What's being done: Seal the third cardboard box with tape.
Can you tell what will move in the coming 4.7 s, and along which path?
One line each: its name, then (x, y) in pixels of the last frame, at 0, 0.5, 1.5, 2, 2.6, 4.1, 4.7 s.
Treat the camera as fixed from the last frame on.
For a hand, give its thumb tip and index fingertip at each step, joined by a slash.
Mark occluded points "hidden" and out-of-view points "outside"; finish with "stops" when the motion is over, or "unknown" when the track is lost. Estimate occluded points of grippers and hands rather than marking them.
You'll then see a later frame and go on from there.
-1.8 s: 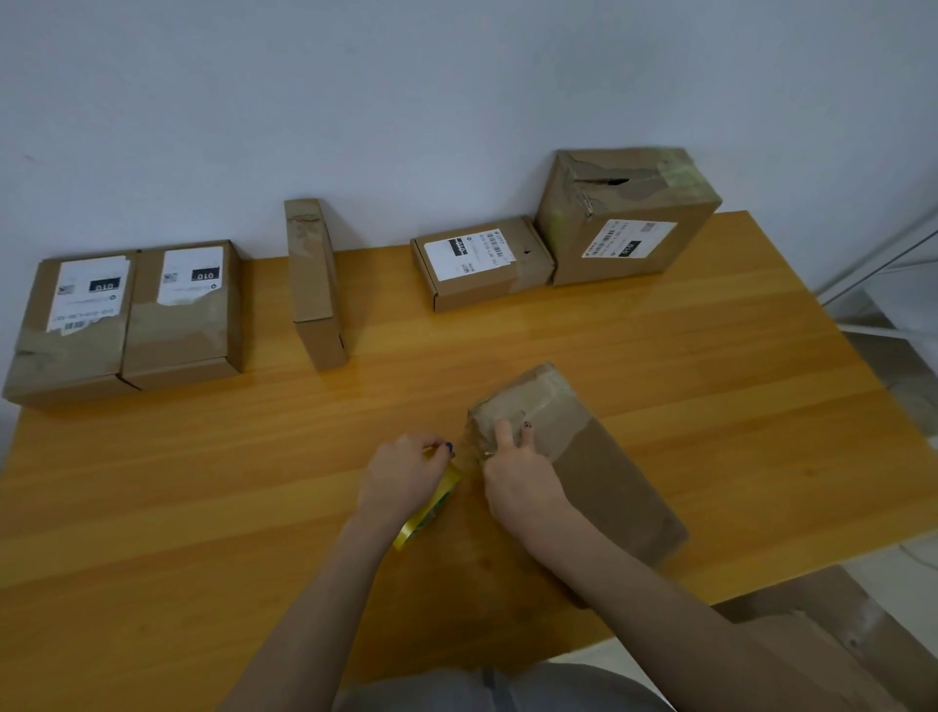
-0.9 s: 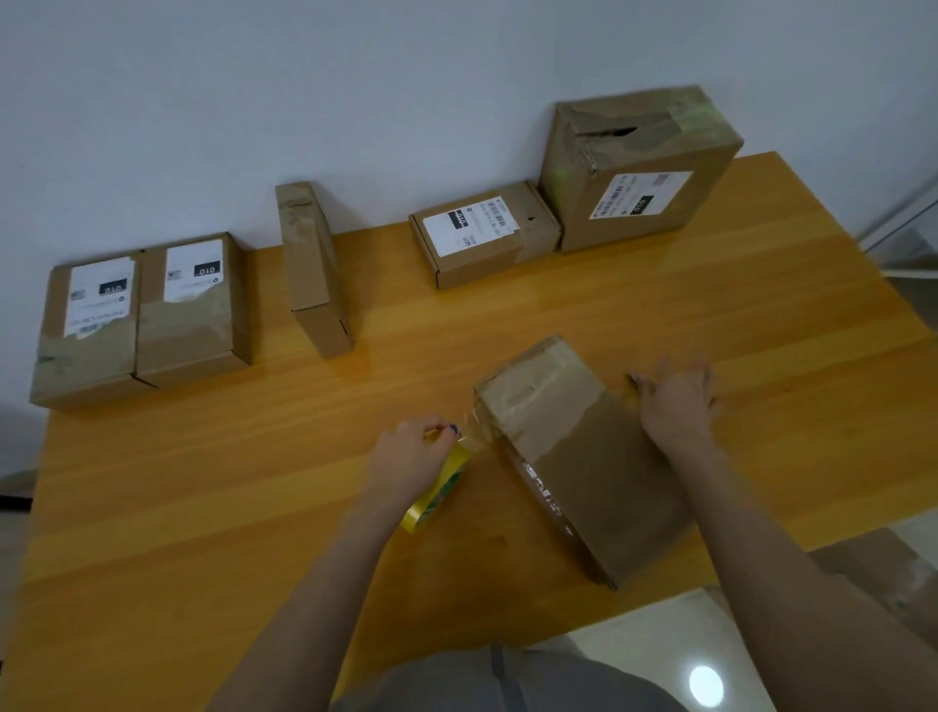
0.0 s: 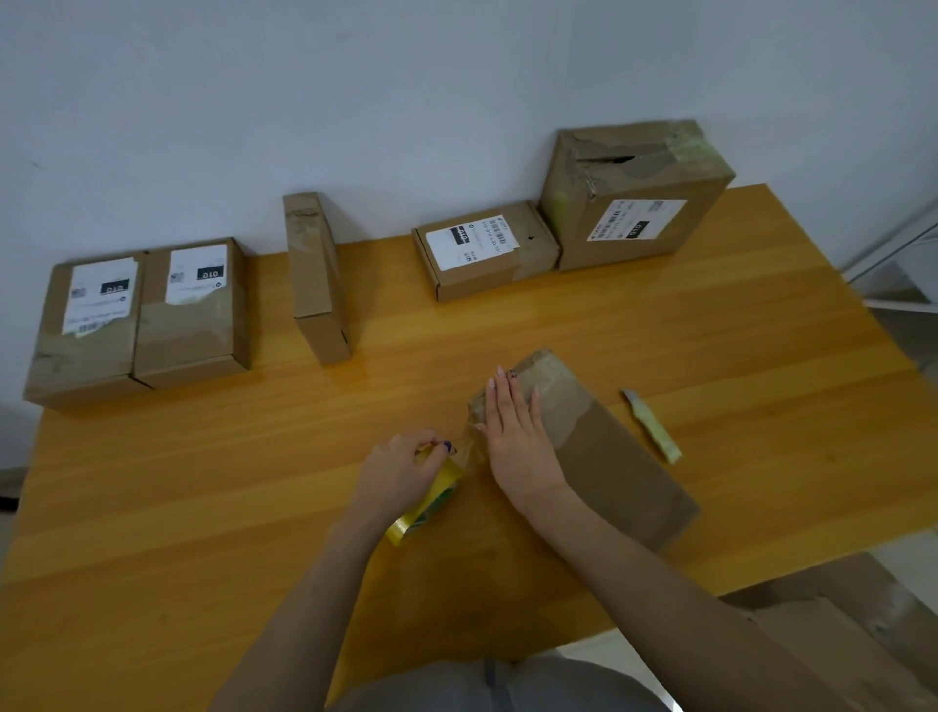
long cardboard box with 060 label: (589, 467) (591, 460) (601, 468) (601, 468) (601, 468) (563, 488) (510, 511)
yellowish roll of packing tape: (424, 501) (367, 528) (396, 521) (399, 509) (422, 451) (283, 468) (288, 476)
left hand: (442, 440)/(449, 450) (398, 459)/(406, 478) (407, 456)/(422, 469) (409, 450)/(424, 452) (456, 459)/(430, 412) (323, 488)/(290, 433) (534, 446)/(505, 391)
right hand: (481, 426)/(496, 398) (479, 427)/(491, 391) (451, 400)/(455, 381) (421, 438)/(430, 415) (433, 416)/(449, 385) (534, 399)/(563, 404) (505, 386)/(510, 402)

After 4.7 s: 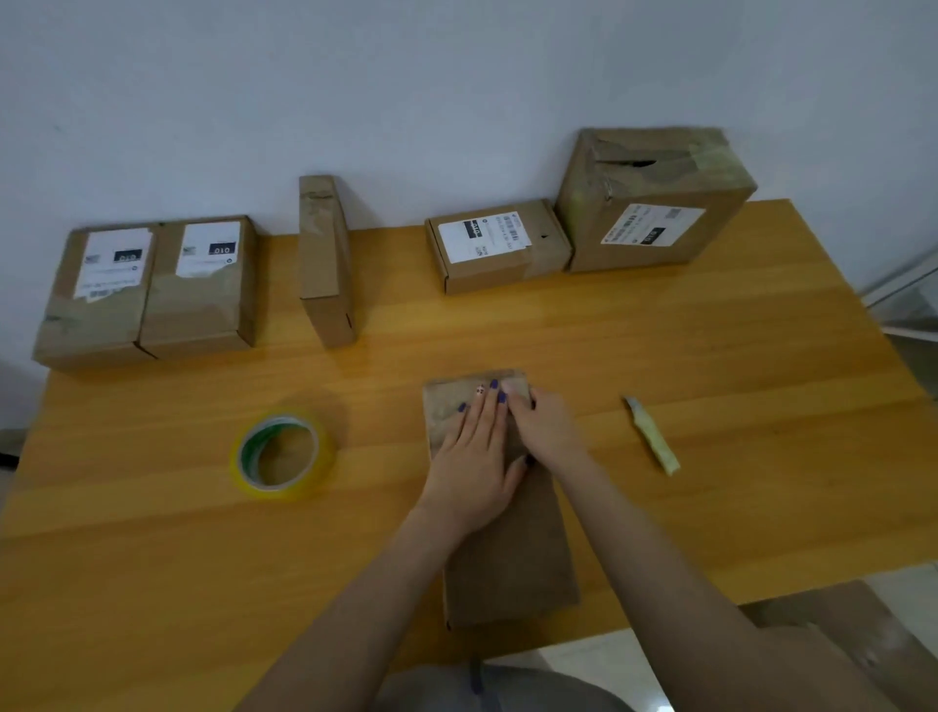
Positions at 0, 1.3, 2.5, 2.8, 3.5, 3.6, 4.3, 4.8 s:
long cardboard box with 060 label: (498, 506) (484, 477) (469, 521) (462, 520) (452, 521) stops
left hand: (529, 444)/(504, 388) (461, 360)/(448, 366) (517, 437)/(507, 394) (460, 442)/(463, 409) (456, 437)/(445, 388) (452, 438)/(416, 387) (448, 442)/(416, 416) (438, 387)/(426, 370)
right hand: (505, 383)/(509, 399) (500, 382)/(502, 356) (506, 414)/(492, 398) (502, 420)/(497, 401) (493, 418)/(492, 413) (495, 418)/(490, 419) (489, 397)/(494, 413) (476, 384)/(479, 386)

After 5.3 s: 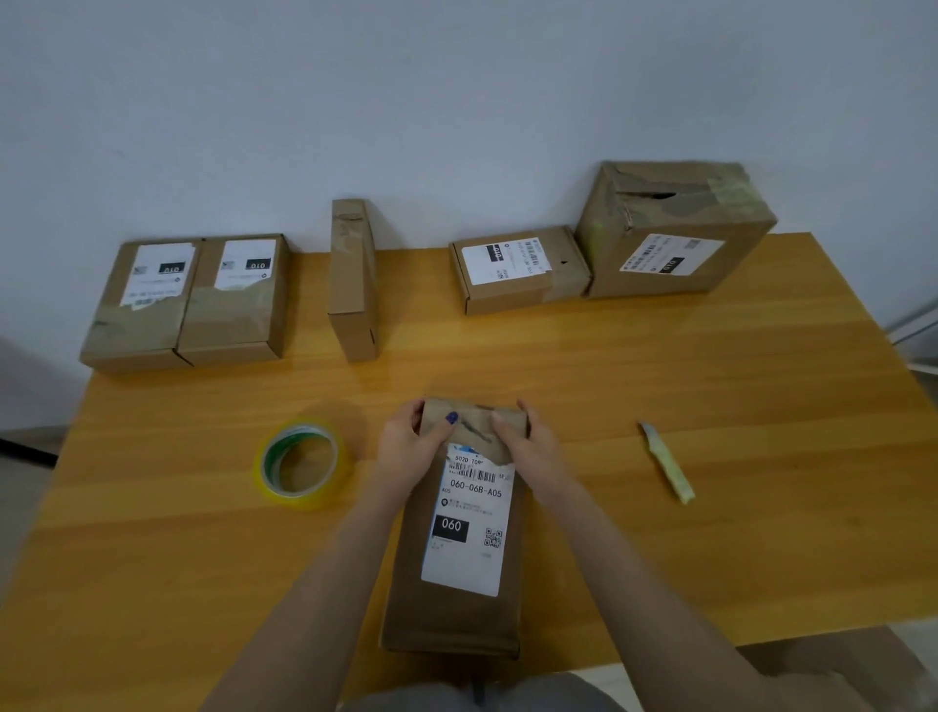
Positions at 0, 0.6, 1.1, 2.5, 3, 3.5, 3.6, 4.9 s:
long cardboard box with 060 label: (459, 530) (460, 528) (415, 390) (77, 483) (88, 458) (82, 461) (83, 461) (70, 465)
left hand: (451, 419)/(432, 402) (437, 426)/(451, 431) (383, 384)/(361, 341) outside/(4, 450) (23, 559)/(10, 428) (20, 566)/(3, 434) (17, 568)/(1, 436) (369, 350)/(334, 285)
right hand: (484, 413)/(513, 397) (519, 407)/(515, 399) (464, 269)/(486, 260) (104, 483)/(132, 471) (111, 449)/(143, 423) (110, 455)/(154, 419) (109, 453)/(149, 419) (477, 361)/(478, 354)

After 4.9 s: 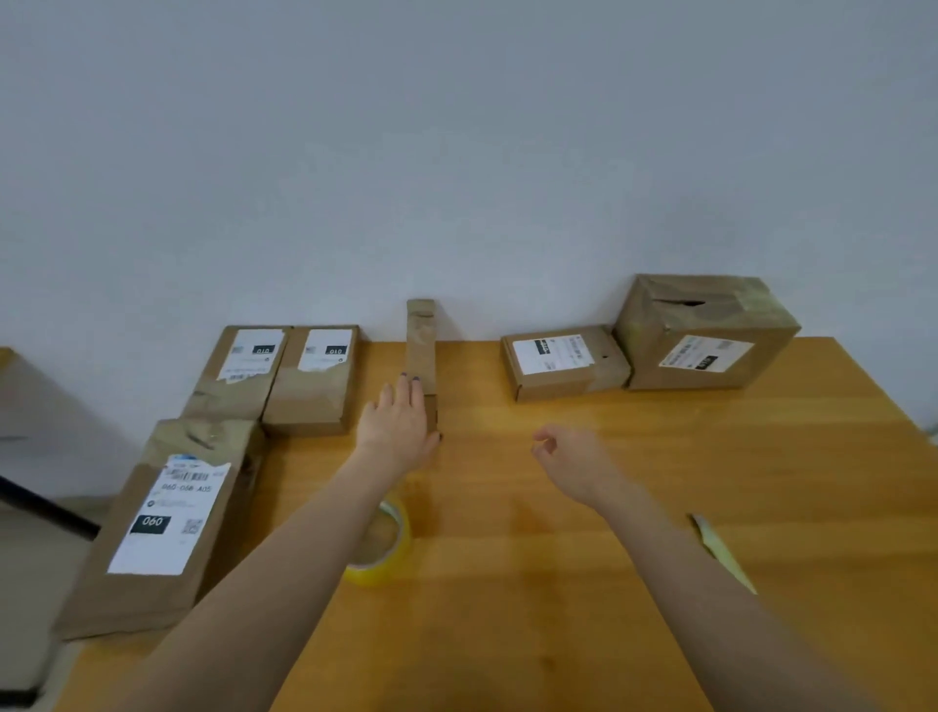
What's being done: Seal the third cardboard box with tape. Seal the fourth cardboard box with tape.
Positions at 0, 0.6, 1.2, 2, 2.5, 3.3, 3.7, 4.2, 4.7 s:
yellowish roll of packing tape: (374, 539) (374, 539) (374, 539) (363, 531) (406, 509) (460, 450) (475, 446) (478, 441) (498, 456)
thin flat cardboard box: (421, 361) (468, 405) (548, 531) (571, 467) (579, 482) stops
left hand: (441, 425)/(414, 368) (473, 441)/(449, 391) (500, 584)/(506, 514) (420, 538)/(396, 504) (432, 532)/(417, 521) (493, 491)/(485, 491) (507, 482)/(493, 477) (516, 475)/(503, 488) (532, 485)/(507, 486)
right hand: (537, 440)/(535, 434) (508, 403)/(508, 404) (603, 486)/(600, 482) (571, 524)/(607, 502) (508, 478)/(495, 461) (507, 450)/(519, 436) (524, 447)/(525, 435) (530, 433)/(527, 435) (534, 437)/(530, 443)

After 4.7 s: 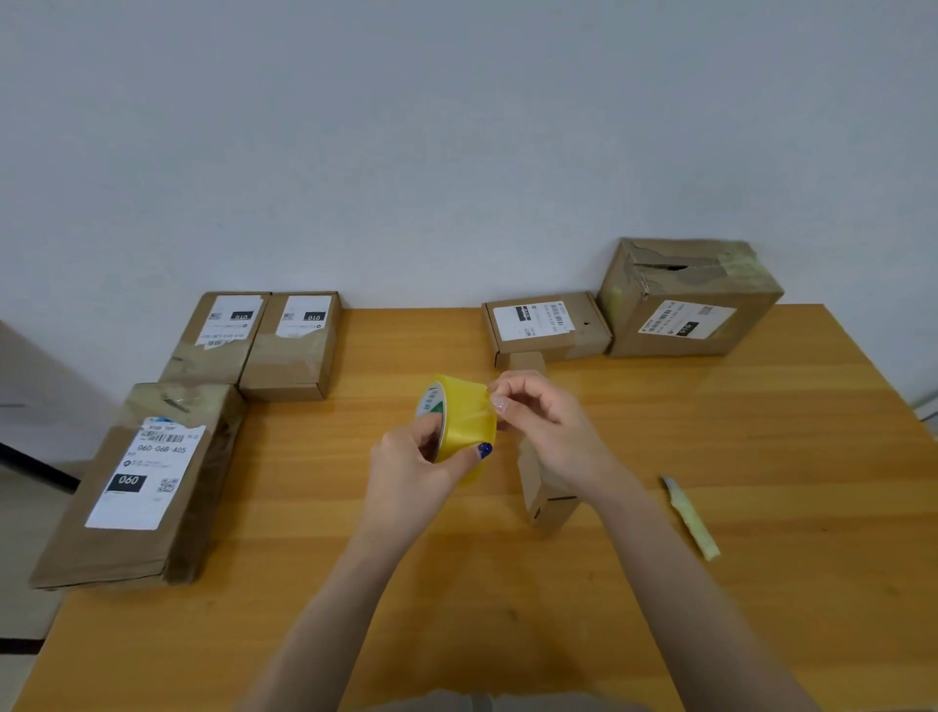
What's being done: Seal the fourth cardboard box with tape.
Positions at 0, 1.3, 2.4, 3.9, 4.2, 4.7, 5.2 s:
yellowish roll of packing tape: (456, 421) (471, 435) (476, 472) (482, 501) (489, 493) (467, 499) (457, 509)
left hand: (487, 449)/(464, 450) (504, 468)/(489, 469) (495, 484)/(484, 489) (503, 495)/(497, 496) (501, 482)/(499, 482) (505, 456)/(475, 460) (485, 467)/(465, 477)
right hand: (492, 402)/(487, 408) (517, 422)/(515, 411) (505, 414)/(500, 427) (518, 444)/(520, 427) (501, 416)/(514, 417) (522, 388)/(526, 391) (572, 413)/(574, 423)

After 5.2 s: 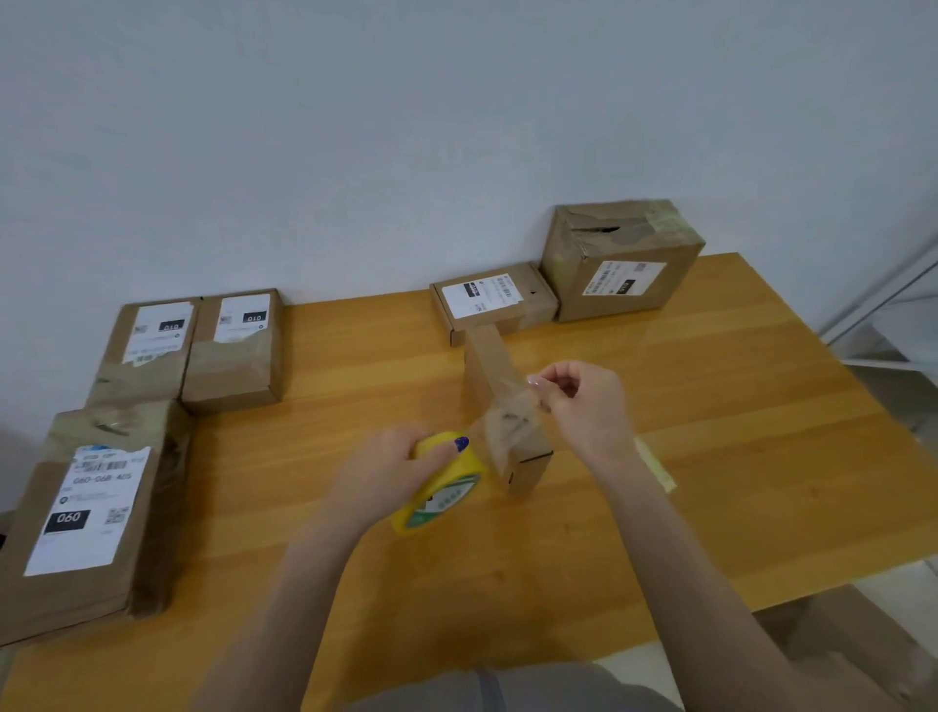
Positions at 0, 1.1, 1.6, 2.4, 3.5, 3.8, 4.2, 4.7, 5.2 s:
yellowish roll of packing tape: (435, 482) (423, 456) (422, 454) (429, 463) (444, 459) (444, 459) (441, 461) (436, 468) (429, 470)
left hand: (457, 438)/(437, 453) (451, 413)/(420, 441) (449, 413)/(419, 441) (456, 422)/(425, 447) (486, 423)/(494, 368) (487, 423)/(495, 368) (488, 426)/(495, 370) (460, 422)/(450, 366) (454, 424)/(443, 391)
right hand: (532, 375)/(536, 383) (546, 395)/(557, 397) (543, 399)/(552, 400) (543, 412)/(547, 410) (534, 419)/(541, 420) (560, 405)/(560, 418) (490, 454)/(533, 391) (504, 461)/(544, 392) (503, 460)/(500, 403)

